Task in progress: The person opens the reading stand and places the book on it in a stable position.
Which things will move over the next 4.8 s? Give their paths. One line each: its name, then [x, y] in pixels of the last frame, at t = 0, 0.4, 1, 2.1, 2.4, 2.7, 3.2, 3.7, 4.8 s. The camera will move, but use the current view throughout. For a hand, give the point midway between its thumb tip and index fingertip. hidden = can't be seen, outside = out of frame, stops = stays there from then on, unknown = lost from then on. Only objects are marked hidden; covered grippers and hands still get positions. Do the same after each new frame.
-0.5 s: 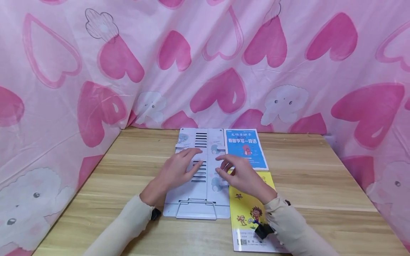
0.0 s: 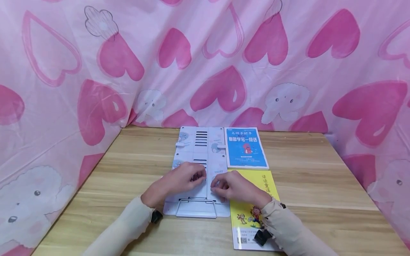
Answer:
left hand: [206, 182] [197, 202] [193, 202] [188, 210] [187, 210] [186, 212] [192, 208] [176, 161] [172, 152]
right hand: [211, 193] [211, 206] [213, 208] [214, 213] [215, 213] [214, 214] [213, 213] [228, 173] [232, 174]

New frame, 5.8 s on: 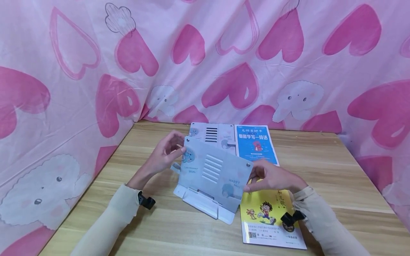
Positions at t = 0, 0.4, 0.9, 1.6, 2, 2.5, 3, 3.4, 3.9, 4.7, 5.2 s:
pale blue folding reading stand: [211, 178] [207, 179] [202, 179] [198, 184] [195, 185] [194, 186] [193, 187] [195, 187] [204, 187] stops
left hand: [185, 144] [187, 141] [191, 131] [183, 132] [178, 132] [179, 134] [183, 134] [195, 133] [215, 135] [209, 140] [208, 144]
right hand: [243, 185] [230, 196] [211, 203] [215, 192] [211, 198] [210, 198] [211, 195] [210, 197] [222, 194] [216, 179] [216, 196]

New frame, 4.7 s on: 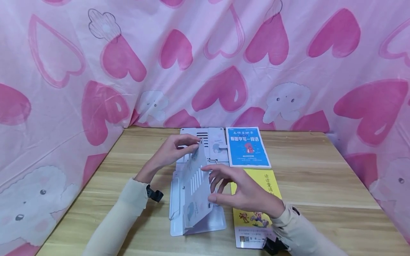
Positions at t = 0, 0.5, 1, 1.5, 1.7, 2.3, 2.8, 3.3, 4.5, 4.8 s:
pale blue folding reading stand: [196, 192] [196, 194] [198, 196] [203, 194] [205, 193] [204, 183] [204, 179] stops
left hand: [200, 145] [198, 149] [192, 156] [188, 162] [185, 165] [170, 173] [170, 175] [162, 179] [243, 216] [246, 221]
right hand: [207, 185] [207, 202] [210, 201] [225, 191] [233, 180] [243, 163] [241, 155] [241, 156] [277, 182] [279, 194]

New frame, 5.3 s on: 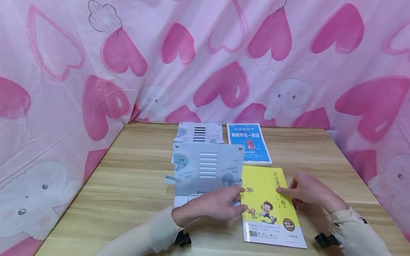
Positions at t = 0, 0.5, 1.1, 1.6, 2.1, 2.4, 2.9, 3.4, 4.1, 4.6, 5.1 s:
yellow book: [270, 205] [272, 207] [274, 208] [279, 208] [284, 206] [284, 203] [275, 175] [253, 144] [215, 145] [211, 161] [213, 165]
left hand: [250, 203] [254, 202] [261, 198] [259, 196] [262, 195] [268, 188] [261, 169] [228, 145] [186, 148] [184, 165] [183, 171]
right hand: [285, 196] [288, 202] [292, 204] [296, 204] [298, 204] [295, 202] [289, 177] [276, 151] [239, 151] [232, 159] [232, 163]

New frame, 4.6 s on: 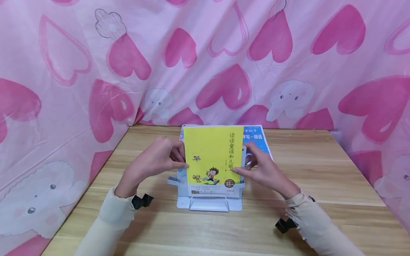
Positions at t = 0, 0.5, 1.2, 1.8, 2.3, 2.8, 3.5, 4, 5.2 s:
pale blue folding reading stand: [209, 200] [209, 200] [209, 200] [198, 206] [168, 208] [157, 190] [159, 179] [154, 181] [154, 181]
yellow book: [213, 161] [215, 166] [214, 166] [202, 171] [165, 172] [154, 153] [157, 145] stops
pale blue folding reading stand: [183, 131] [183, 131] [183, 131] [183, 131] [183, 131] [183, 131] [183, 131] [203, 144] [223, 154]
blue book: [254, 140] [254, 140] [254, 140] [254, 140] [254, 140] [254, 140] [254, 140] [254, 140] [270, 149]
left hand: [187, 165] [186, 172] [191, 165] [177, 172] [138, 176] [128, 160] [134, 125] [200, 129] [212, 175]
right hand: [235, 160] [234, 164] [237, 176] [226, 183] [191, 175] [179, 157] [188, 146] [209, 150] [238, 169]

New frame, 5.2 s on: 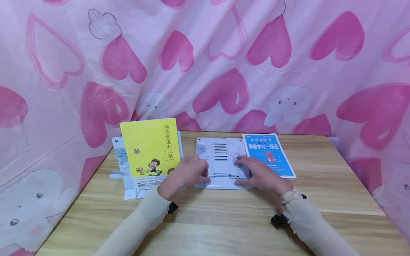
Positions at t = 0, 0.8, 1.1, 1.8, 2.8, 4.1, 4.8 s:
pale blue folding reading stand: [220, 162] [223, 162] [222, 162] [224, 162] [222, 162] [228, 154] [230, 154]
left hand: [208, 182] [208, 184] [207, 185] [207, 185] [211, 159] [204, 145] [203, 141]
right hand: [235, 175] [238, 188] [239, 188] [238, 188] [251, 160] [254, 154] [258, 159]

